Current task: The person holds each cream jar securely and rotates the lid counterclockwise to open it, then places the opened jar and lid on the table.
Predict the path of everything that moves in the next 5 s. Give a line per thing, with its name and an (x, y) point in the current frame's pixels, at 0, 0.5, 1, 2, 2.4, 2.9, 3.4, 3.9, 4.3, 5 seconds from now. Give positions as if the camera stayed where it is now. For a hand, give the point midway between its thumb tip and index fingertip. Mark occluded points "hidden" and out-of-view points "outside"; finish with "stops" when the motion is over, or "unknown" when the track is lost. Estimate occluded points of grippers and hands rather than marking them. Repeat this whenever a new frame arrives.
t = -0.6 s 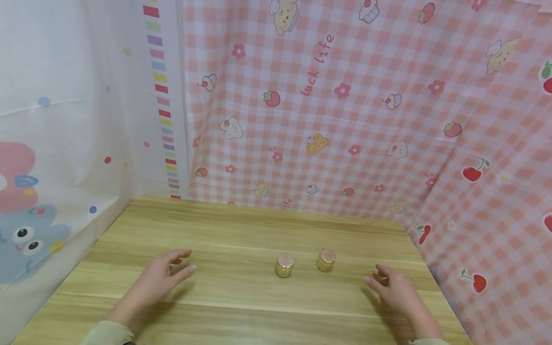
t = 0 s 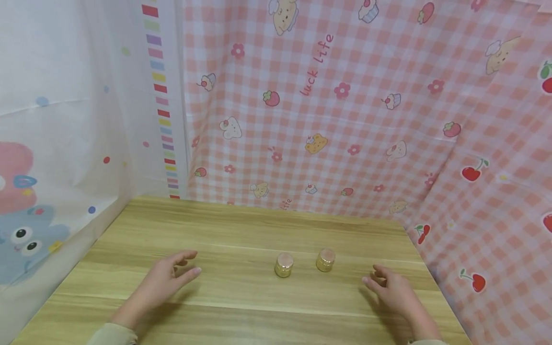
left hand: (201, 256) (205, 256) (207, 257) (214, 261) (218, 263) (221, 265) (226, 269) (232, 273) (235, 275) (240, 279)
right hand: (362, 267) (358, 268) (353, 268) (347, 271) (344, 272) (339, 272) (333, 269) (332, 264) (330, 260) (324, 261)

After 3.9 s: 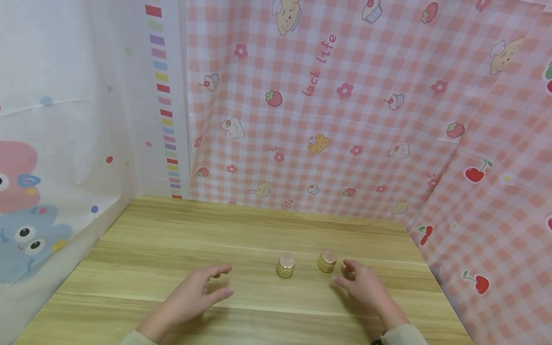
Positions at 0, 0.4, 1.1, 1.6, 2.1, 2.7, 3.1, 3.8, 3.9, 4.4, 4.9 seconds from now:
small gold cream jar: (326, 265) (326, 265) (326, 265) (327, 264) (327, 263) (327, 265) (327, 267) (321, 276) (319, 277) (300, 276) (280, 282)
round gold jar lid: (329, 256) (329, 256) (329, 256) (329, 256) (329, 256) (328, 258) (328, 261) (320, 268) (317, 269) (294, 270) (272, 276)
left hand: (234, 273) (237, 275) (242, 279) (247, 280) (252, 285) (254, 289) (254, 287) (257, 284) (257, 284) (260, 276) (269, 271)
right hand: (334, 265) (332, 261) (326, 261) (322, 261) (320, 258) (320, 262) (320, 264) (311, 271) (308, 272) (288, 278) (268, 283)

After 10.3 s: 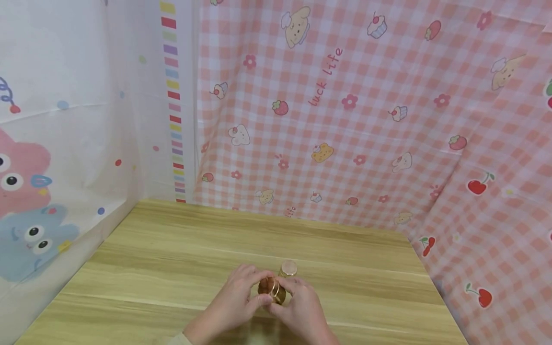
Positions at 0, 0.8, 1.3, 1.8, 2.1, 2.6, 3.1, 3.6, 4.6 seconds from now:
left hand: (273, 281) (271, 282) (270, 282) (270, 270) (271, 272) stops

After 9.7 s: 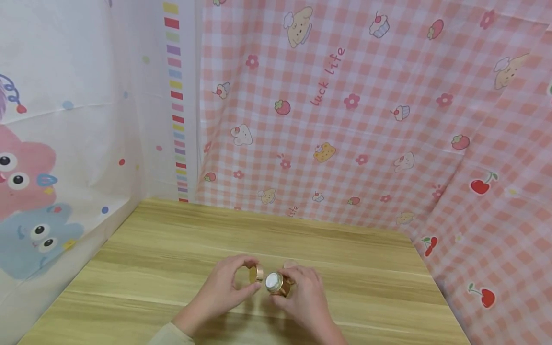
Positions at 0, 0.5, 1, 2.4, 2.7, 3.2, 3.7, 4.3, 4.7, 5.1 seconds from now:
small gold cream jar: (278, 284) (277, 275) (263, 261) (246, 257) stops
round gold jar lid: (256, 274) (247, 270) (227, 261) (223, 258) stops
left hand: (260, 269) (251, 264) (231, 256) (224, 255) (226, 254) (225, 254) (219, 256) (241, 274) (274, 276) (287, 270)
right hand: (274, 280) (271, 272) (259, 260) (243, 255) (243, 256) (246, 254) (262, 260) (298, 269) (300, 267) (302, 266)

